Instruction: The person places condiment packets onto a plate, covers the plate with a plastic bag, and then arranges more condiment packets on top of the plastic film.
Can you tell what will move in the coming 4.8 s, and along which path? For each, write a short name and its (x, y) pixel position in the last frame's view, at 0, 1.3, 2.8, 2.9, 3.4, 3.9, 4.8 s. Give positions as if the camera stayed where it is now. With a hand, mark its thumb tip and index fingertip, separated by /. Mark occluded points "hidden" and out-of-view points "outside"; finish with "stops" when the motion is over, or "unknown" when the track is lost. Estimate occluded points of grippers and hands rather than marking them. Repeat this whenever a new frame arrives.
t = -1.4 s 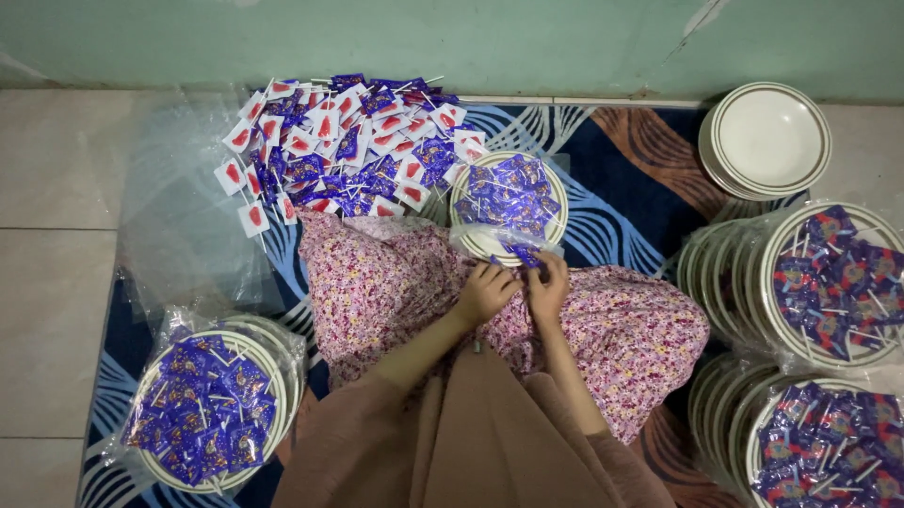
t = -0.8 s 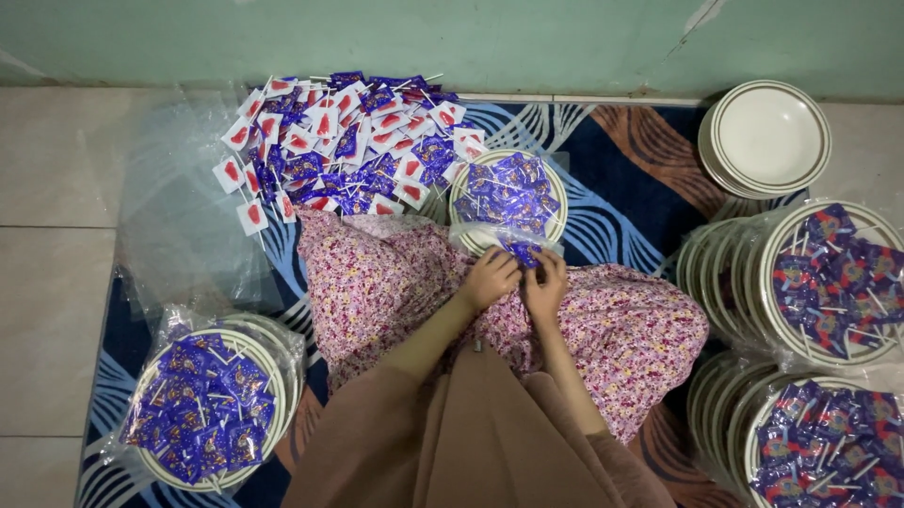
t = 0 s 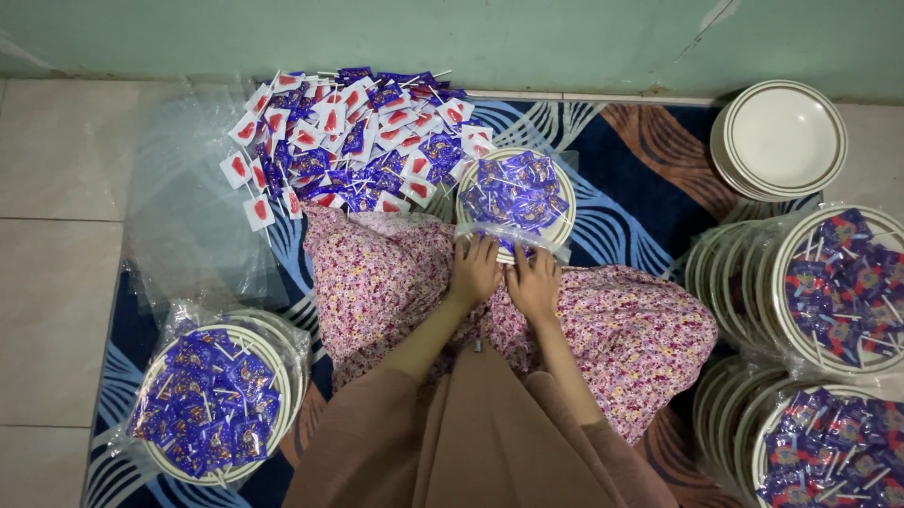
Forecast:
purple and white lollipop packet: (418, 189) (418, 189) (419, 189) (419, 188) (398, 189) (500, 245) (538, 254)
purple and white lollipop packet: (391, 205) (391, 205) (399, 189) (400, 188) (389, 192) (494, 254) (498, 246)
left hand: (498, 263)/(499, 241) (449, 224)/(441, 215) (415, 197)/(409, 184) (417, 197)/(410, 185) (406, 193)/(399, 182) (498, 255)/(498, 226) (503, 264)/(502, 267)
right hand: (506, 265)/(516, 244) (509, 264)/(523, 244) (509, 263)/(520, 245) (508, 263)/(520, 244) (507, 261)/(518, 243) (527, 256)/(522, 251) (529, 272)/(521, 264)

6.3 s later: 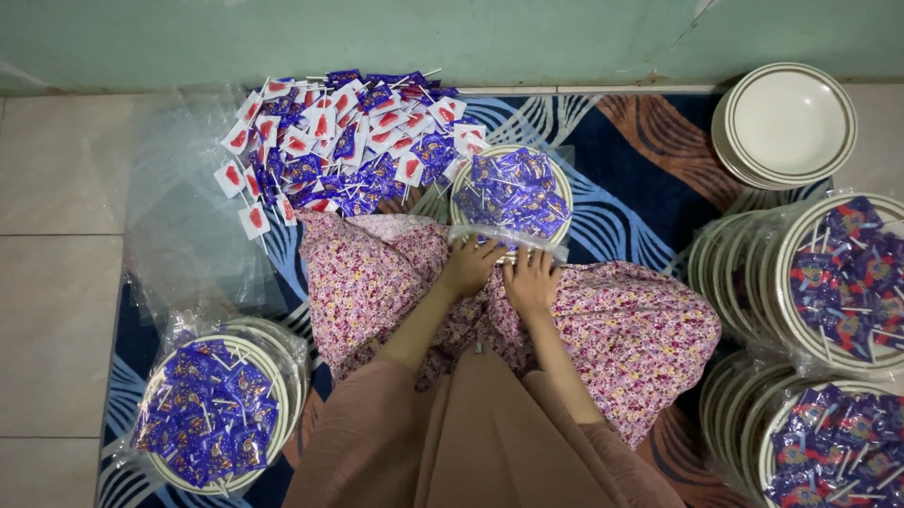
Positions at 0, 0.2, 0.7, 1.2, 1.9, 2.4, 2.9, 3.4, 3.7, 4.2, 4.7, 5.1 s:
purple and white lollipop packet: (410, 169) (410, 169) (410, 169) (410, 169) (408, 174) (407, 188) (410, 196) (395, 186) (469, 229) (505, 270) (530, 271) (525, 258)
purple lollipop packet: hidden hidden hidden hidden hidden hidden hidden (371, 180) (455, 233) (483, 276) (473, 258) (484, 250)
left hand: (493, 260)/(507, 246) (493, 260)/(510, 245) (437, 226)/(440, 222) (397, 208)/(398, 187) (402, 200)/(404, 196) (383, 208)/(388, 203) (396, 209)/(394, 207) (384, 193)/(383, 188) (443, 237)/(447, 232) (478, 274)/(479, 266) (468, 262)/(472, 252) (482, 250)/(483, 241)
right hand: (502, 260)/(521, 248) (504, 260)/(522, 249) (504, 263)/(527, 249) (507, 264)/(521, 246) (507, 263)/(519, 248) (508, 264)/(518, 248) (509, 265)/(519, 249) (508, 266)/(518, 249) (499, 272)/(509, 258) (496, 278)/(498, 271) (524, 267)/(537, 265) (522, 258)/(526, 255)

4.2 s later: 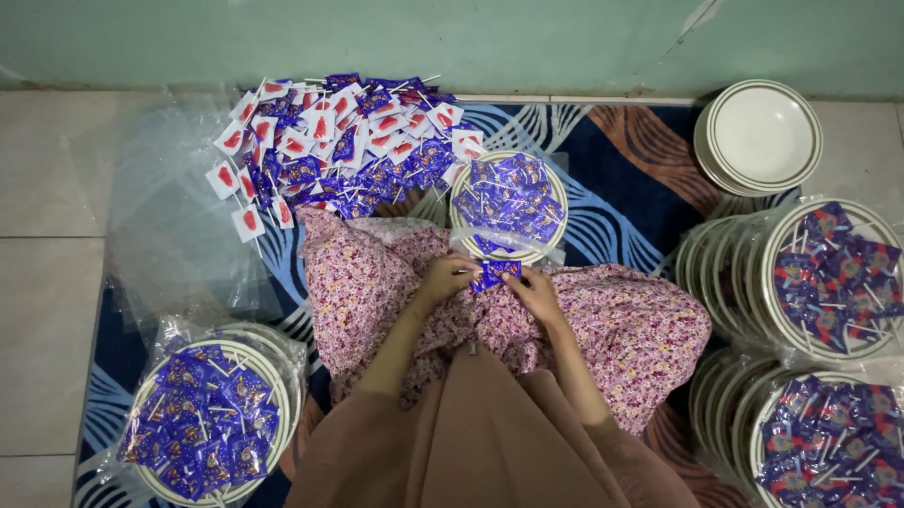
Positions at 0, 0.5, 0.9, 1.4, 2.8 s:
purple and white lollipop packet: (504, 271) (530, 272) (524, 260) (520, 255) (520, 249)
purple lollipop packet: (484, 277) (476, 258) (486, 250) stops
left hand: (480, 275)/(480, 267) (471, 262)/(475, 252) (484, 251)/(486, 241) (487, 265)/(486, 241) (485, 263)/(488, 252)
right hand: (499, 277)/(499, 271) (525, 267)/(538, 265) (522, 258)/(526, 256) (509, 264)/(517, 248) (501, 268)/(513, 246)

